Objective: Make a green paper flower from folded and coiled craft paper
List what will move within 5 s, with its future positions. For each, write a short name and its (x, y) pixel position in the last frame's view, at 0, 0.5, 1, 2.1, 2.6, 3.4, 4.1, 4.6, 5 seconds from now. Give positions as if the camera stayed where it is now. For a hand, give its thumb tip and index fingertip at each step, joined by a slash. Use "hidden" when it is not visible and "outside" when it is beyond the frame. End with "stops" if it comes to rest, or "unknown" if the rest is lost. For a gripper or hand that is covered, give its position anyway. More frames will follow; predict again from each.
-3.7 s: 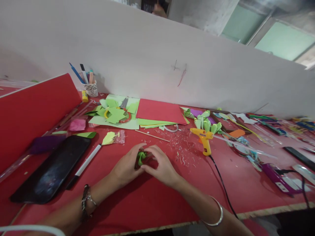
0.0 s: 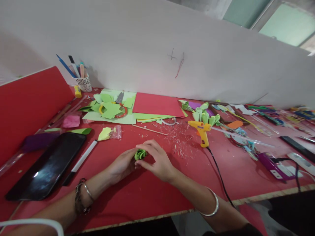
green paper spiral flower: (140, 155) (139, 157) (142, 153) (147, 148) (145, 150) (146, 151) (142, 151) (140, 154) (141, 154)
right hand: (138, 163)/(136, 147) (137, 165)/(134, 150) (140, 159)/(139, 149) (144, 152)/(143, 145) (143, 154)/(141, 146) (142, 156)/(141, 145) (142, 158)/(139, 145) (141, 159)/(140, 148) (145, 154)/(144, 150)

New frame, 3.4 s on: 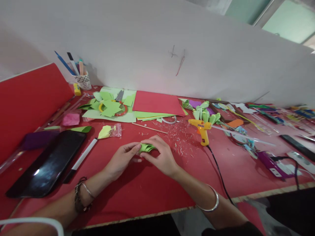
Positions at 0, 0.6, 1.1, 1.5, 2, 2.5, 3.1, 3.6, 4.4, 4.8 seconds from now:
green paper spiral flower: (146, 149) (142, 150) (141, 152) (141, 153) (141, 152) (142, 152) (144, 151) (141, 153) (141, 155) (142, 157)
left hand: (141, 146)/(144, 147) (140, 145)/(142, 149) (140, 144)/(144, 152) (139, 147)/(142, 141) (138, 153)/(143, 147) (142, 155)/(140, 151) (138, 152)/(141, 152) (137, 149)/(139, 151) (137, 150)/(142, 152) (135, 151)/(142, 155)
right hand: (142, 154)/(141, 144) (142, 156)/(139, 143) (141, 157)/(140, 146) (145, 153)/(144, 148) (147, 154)/(143, 150) (144, 157)/(146, 150) (144, 157)/(142, 149) (146, 154)/(146, 153) (145, 157)/(143, 155) (145, 156)/(144, 157)

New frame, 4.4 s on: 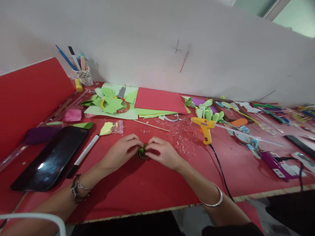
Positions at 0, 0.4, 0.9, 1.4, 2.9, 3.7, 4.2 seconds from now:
left hand: (139, 147)/(143, 149) (137, 148)/(143, 152) (141, 150)/(142, 151) (140, 150)/(139, 149) (126, 135)/(131, 138) (105, 141)/(106, 128) (91, 126)/(91, 126)
right hand: (147, 154)/(145, 153) (147, 153)/(146, 154) (147, 155)/(145, 156) (146, 156)/(145, 158) (144, 175)/(139, 143) (143, 157)/(140, 143) (143, 158)/(142, 140)

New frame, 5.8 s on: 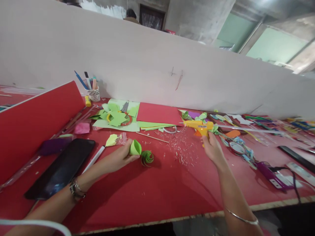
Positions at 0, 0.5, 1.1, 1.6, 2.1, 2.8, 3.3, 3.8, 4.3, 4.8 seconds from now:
yellow hot glue gun: (200, 127) (172, 135) (163, 143) (162, 143) (163, 141) (163, 140) (162, 143) (162, 142) (162, 143) (159, 146)
left hand: (138, 155)/(134, 151) (129, 151)/(130, 149) (129, 152)/(133, 150) (130, 152)/(133, 150) (128, 153)/(132, 152) (131, 154)/(130, 154) (131, 156)/(131, 157) (132, 158)/(134, 159) (132, 159)/(136, 159) (133, 155)/(132, 157)
right hand: (203, 136)/(201, 135) (168, 146)/(176, 140) (166, 150)/(168, 150) (168, 151)/(168, 149) (170, 149)/(169, 148) (169, 148)/(168, 146) (165, 150)/(166, 143) (168, 150)/(167, 145) (168, 150)/(166, 146) (165, 153)/(162, 148)

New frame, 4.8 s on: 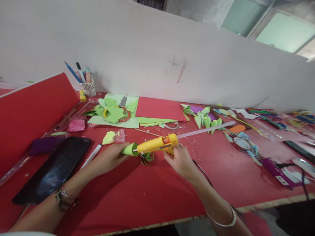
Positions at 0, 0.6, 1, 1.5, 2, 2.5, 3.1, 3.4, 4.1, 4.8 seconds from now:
left hand: (131, 154)/(130, 156) (125, 150)/(129, 151) (126, 151)/(130, 152) (125, 151)/(127, 150) (125, 150)/(125, 149) (121, 146)/(125, 145) (123, 147)/(122, 145) (123, 148)/(122, 146) (123, 150)/(124, 148) (126, 151)/(127, 148)
right hand: (166, 151)/(163, 146) (166, 152)/(165, 148) (170, 149)/(168, 146) (168, 148)/(168, 144) (159, 154)/(164, 141) (157, 155)/(163, 148) (164, 153)/(164, 149) (167, 151)/(166, 148) (169, 149)/(167, 141) (164, 149)/(168, 142)

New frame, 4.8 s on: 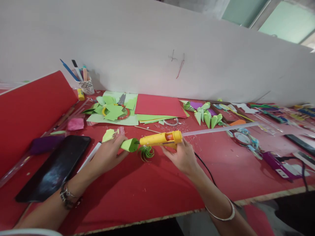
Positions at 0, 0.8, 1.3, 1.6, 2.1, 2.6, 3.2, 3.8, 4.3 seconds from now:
left hand: (126, 149)/(126, 145) (127, 150)/(128, 146) (122, 143)/(124, 141) (119, 143)/(121, 140) (116, 142)/(119, 140) (117, 142)/(121, 140) (117, 143)/(123, 139) (118, 144)/(122, 141) (119, 145)/(122, 141)

